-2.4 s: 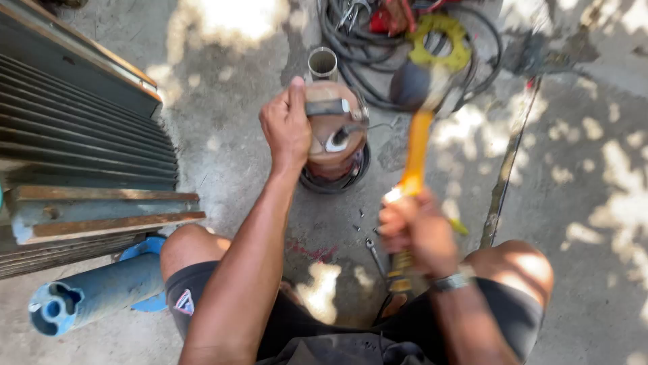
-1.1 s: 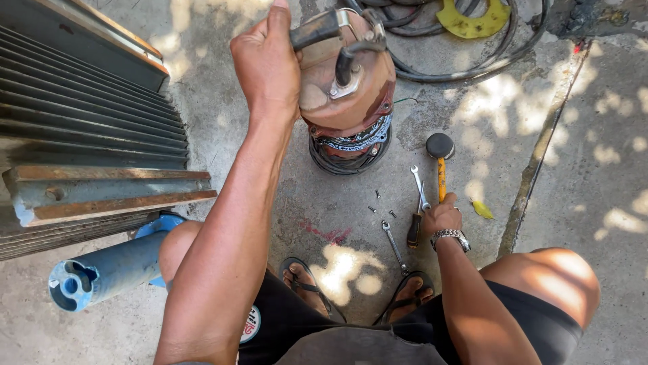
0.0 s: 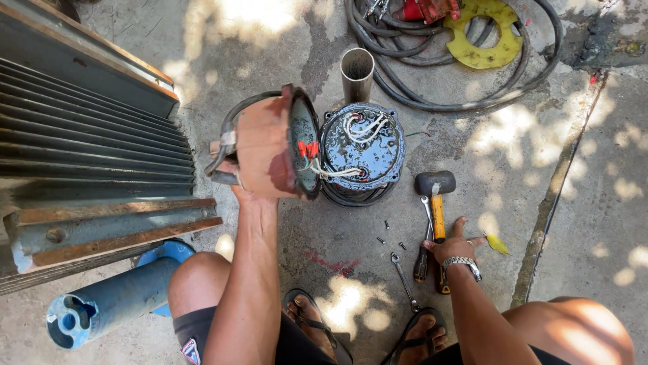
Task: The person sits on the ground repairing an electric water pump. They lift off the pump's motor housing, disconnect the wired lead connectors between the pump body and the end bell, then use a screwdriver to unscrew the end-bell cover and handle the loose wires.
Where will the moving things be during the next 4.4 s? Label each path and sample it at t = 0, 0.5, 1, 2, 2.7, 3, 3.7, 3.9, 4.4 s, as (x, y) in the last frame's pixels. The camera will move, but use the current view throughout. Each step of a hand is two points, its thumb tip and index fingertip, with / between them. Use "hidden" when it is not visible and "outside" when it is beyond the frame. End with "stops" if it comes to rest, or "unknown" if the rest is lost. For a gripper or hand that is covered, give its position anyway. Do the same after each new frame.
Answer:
reddish-brown pump end-bell cover: (271, 142) (272, 159) (286, 178) (288, 201) (311, 208) (304, 210) (304, 204) (304, 201) (299, 208)
left hand: (233, 152)/(241, 130) (244, 158)/(256, 122) (261, 181)/(272, 151) (266, 198)/(287, 168) (288, 199)/(291, 183) (281, 201)/(292, 184) (262, 213)/(281, 198) (255, 213)/(276, 200) (252, 188)/(268, 195)
right hand: (421, 242)/(465, 216) (426, 249)/(469, 220) (429, 251)/(474, 222) (432, 249)/(472, 227) (422, 252)/(466, 226) (422, 251)/(462, 229) (418, 249)/(460, 224) stops

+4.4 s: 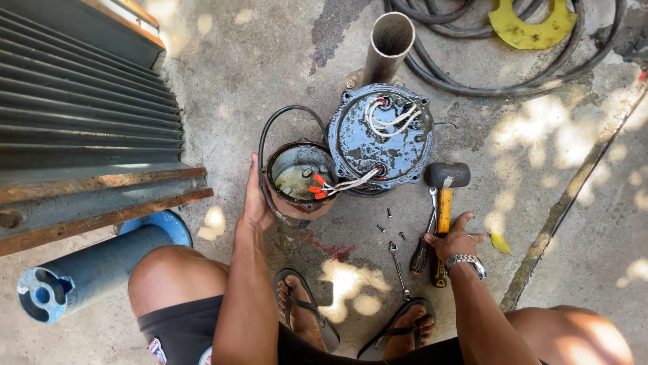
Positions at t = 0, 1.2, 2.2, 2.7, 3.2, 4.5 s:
reddish-brown pump end-bell cover: (303, 179) (299, 194) (297, 199) (297, 199) (308, 196) (327, 207)
left hand: (252, 154)/(270, 159) (280, 218)/(268, 182) (269, 228)/(254, 179) (273, 227)/(255, 178) (289, 215)/(273, 180) (295, 192)/(296, 199)

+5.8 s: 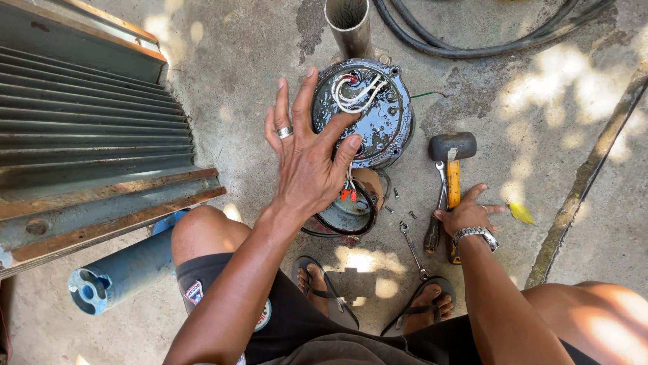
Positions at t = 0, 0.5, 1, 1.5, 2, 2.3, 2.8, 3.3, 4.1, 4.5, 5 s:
reddish-brown pump end-bell cover: (351, 206) (351, 206) (351, 206) (351, 206) (351, 206) (351, 206) (351, 206) (332, 207) (332, 214) (342, 208) (350, 199)
left hand: (357, 138)/(357, 120) (363, 136)/(359, 123) (370, 213)/(374, 191) (406, 280)/(403, 291) (333, 144)/(323, 127) (369, 295)/(369, 301) (296, 136)/(294, 124) (324, 168)/(325, 161) (311, 171)/(314, 155) (323, 175)/(322, 166) (331, 168)/(331, 160)
right hand: (437, 212)/(488, 183) (436, 212)/(488, 185) (439, 214)/(491, 185) (441, 211)/(494, 183) (442, 212)/(496, 184) (447, 213)/(499, 186) (447, 210)/(495, 186) (444, 213)/(498, 187) (452, 205)/(503, 180) (413, 180)/(436, 158) (371, 196)/(386, 163)

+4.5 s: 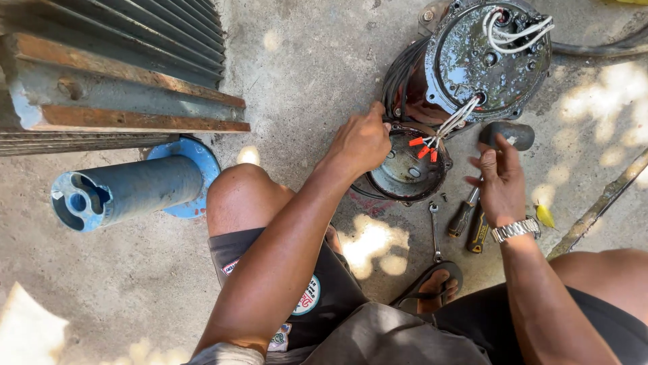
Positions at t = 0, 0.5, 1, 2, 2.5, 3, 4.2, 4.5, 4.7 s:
reddish-brown pump end-bell cover: (408, 163) (411, 158) (428, 161) (424, 163) (428, 159) (425, 159) (418, 167) (413, 167) (413, 167)
left hand: (383, 128)/(380, 120) (387, 125)/(382, 118) (399, 111)/(392, 106) (400, 108)/(386, 105) (404, 103)/(392, 105) (403, 109)/(389, 108) (420, 142)/(416, 143) (412, 134)/(418, 154) (415, 127)/(417, 153)
right hand: (480, 151)/(497, 137) (432, 160)/(447, 131) (461, 143)/(445, 155) (474, 153)/(445, 165) (477, 145)/(443, 168) (464, 145)/(441, 151) (442, 160)/(441, 139) stops

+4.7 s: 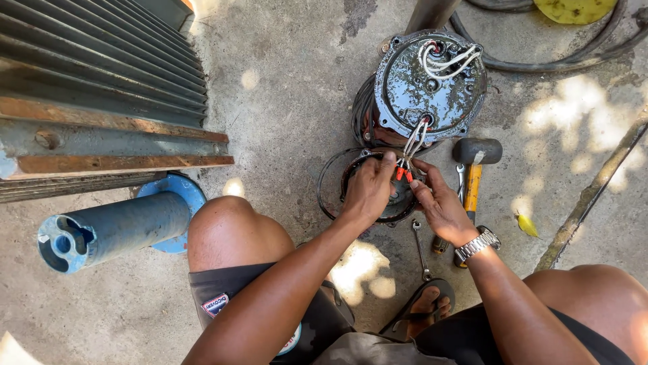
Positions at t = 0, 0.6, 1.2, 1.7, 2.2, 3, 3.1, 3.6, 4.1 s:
reddish-brown pump end-bell cover: (388, 193) (383, 190) (381, 188) (380, 183) (380, 184) (381, 183) (379, 183) (387, 189) (387, 203)
orange wire nut: (399, 173) (399, 173) (399, 176) (399, 183) (394, 186) (397, 174) (396, 183) hidden hidden
left hand: (386, 155)/(392, 178) (378, 169)/(384, 181) (393, 170)/(401, 178) (395, 185)/(401, 191) (394, 188)/(400, 188) (407, 174)/(411, 183) (406, 179)/(412, 187) (394, 181)/(380, 160) (411, 161)/(408, 171)

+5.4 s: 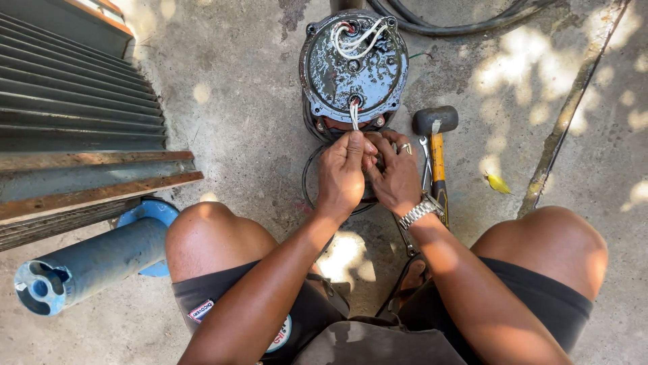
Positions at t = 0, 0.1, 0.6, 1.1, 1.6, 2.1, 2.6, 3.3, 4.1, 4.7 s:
reddish-brown pump end-bell cover: (367, 180) (366, 182) (363, 198) (376, 199) (439, 173) (295, 204) (262, 167) (289, 167) stops
black pump power cable: (306, 172) (306, 172) (306, 172) (306, 172) (306, 172) (306, 172) (306, 172) (341, 152) (328, 139) (340, 150)
white motor lead wires: (354, 120) (353, 121) (360, 133) (357, 125) (349, 140) (352, 152) stops
left hand: (360, 134)/(375, 157) (353, 133)/(370, 160) (353, 145)/(361, 155) (370, 139)/(378, 166) (357, 157)/(356, 150) (291, 128)/(306, 131) (235, 130)/(294, 125) (323, 104)/(315, 103) (312, 149)/(305, 152) (328, 87)/(316, 86)
right hand: (367, 159)/(369, 138) (364, 160)/(367, 136) (380, 170)/(386, 150) (385, 176)/(397, 170) (463, 163)/(461, 175) (324, 185)/(332, 182) (304, 186)/(318, 174) (390, 115)/(401, 112) (400, 134)/(401, 139) (389, 99)/(400, 103)

